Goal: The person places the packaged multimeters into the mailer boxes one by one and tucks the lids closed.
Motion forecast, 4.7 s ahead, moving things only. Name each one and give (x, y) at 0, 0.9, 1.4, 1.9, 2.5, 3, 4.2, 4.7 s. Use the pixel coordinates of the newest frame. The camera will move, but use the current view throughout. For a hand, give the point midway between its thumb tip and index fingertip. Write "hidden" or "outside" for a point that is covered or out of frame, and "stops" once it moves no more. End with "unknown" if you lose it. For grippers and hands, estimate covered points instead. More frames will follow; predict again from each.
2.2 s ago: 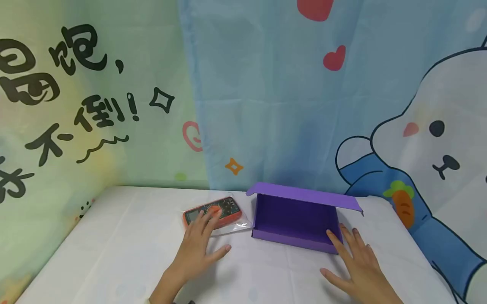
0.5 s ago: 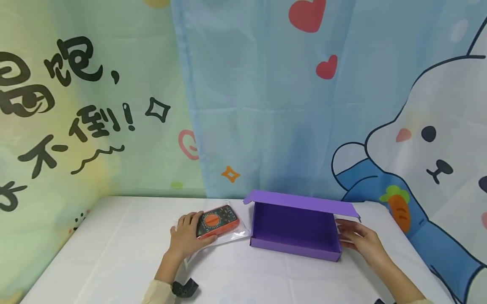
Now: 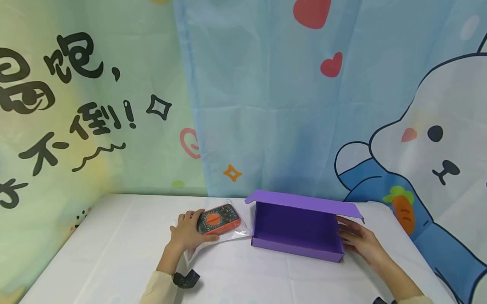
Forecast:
orange and black multimeter in clear bag: (214, 220) (211, 222) (207, 224) (207, 229) (211, 235) (220, 239) (258, 237) (274, 233)
left hand: (229, 217) (227, 219) (222, 222) (222, 227) (226, 233) (234, 237) (267, 234) (283, 231)

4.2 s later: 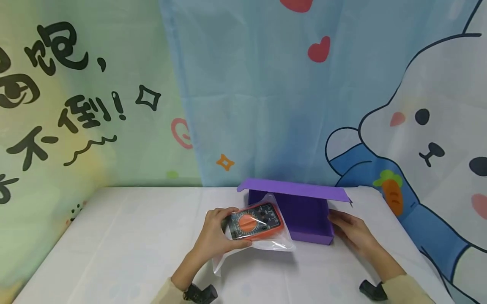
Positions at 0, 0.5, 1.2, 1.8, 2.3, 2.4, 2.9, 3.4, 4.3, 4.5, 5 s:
orange and black multimeter in clear bag: (251, 224) (266, 220) (281, 211) (285, 201) (285, 195) (285, 195) (286, 189) (288, 190) (289, 203) (289, 205) (289, 211)
left hand: (261, 221) (275, 217) (290, 209) (293, 201) (293, 194) (294, 193) (295, 188) (297, 189) (300, 201) (300, 203) (299, 205)

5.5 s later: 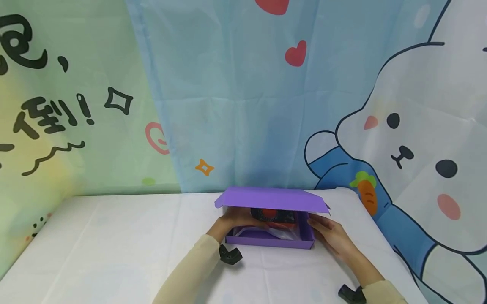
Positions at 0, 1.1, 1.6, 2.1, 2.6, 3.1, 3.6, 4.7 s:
left hand: (281, 208) (277, 199) (273, 200) (261, 204) (250, 208) (233, 201) (234, 190) (242, 175)
right hand: (320, 212) (320, 211) (319, 211) (319, 210) (319, 210) (319, 210) (326, 204) (325, 196)

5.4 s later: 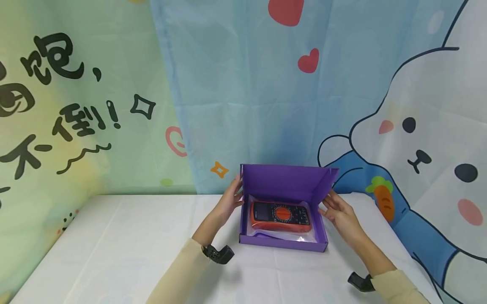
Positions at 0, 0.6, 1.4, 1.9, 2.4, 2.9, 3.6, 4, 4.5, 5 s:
purple mailer box: (284, 210) (283, 208) (284, 219) (284, 221) stops
left hand: (257, 173) (257, 169) (260, 187) (261, 193) (264, 206) (266, 219) (260, 226) (260, 229) (262, 230) (263, 231)
right hand: (336, 195) (337, 190) (348, 199) (339, 203) (338, 212) (332, 227) (340, 234) (337, 237) (340, 236) (341, 235)

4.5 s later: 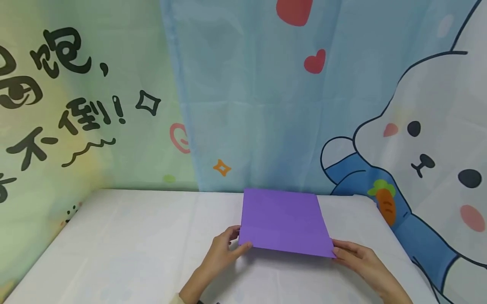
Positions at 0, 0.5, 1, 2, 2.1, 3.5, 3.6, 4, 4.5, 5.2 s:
right hand: (340, 237) (341, 236) (340, 235) (342, 236) (342, 236) (339, 243) (339, 243) (337, 243) (334, 242) (331, 241)

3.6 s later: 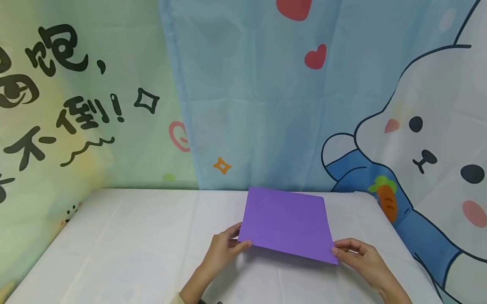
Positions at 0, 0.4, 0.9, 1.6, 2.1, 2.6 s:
right hand: (340, 240) (339, 241) (335, 239) (332, 238) stops

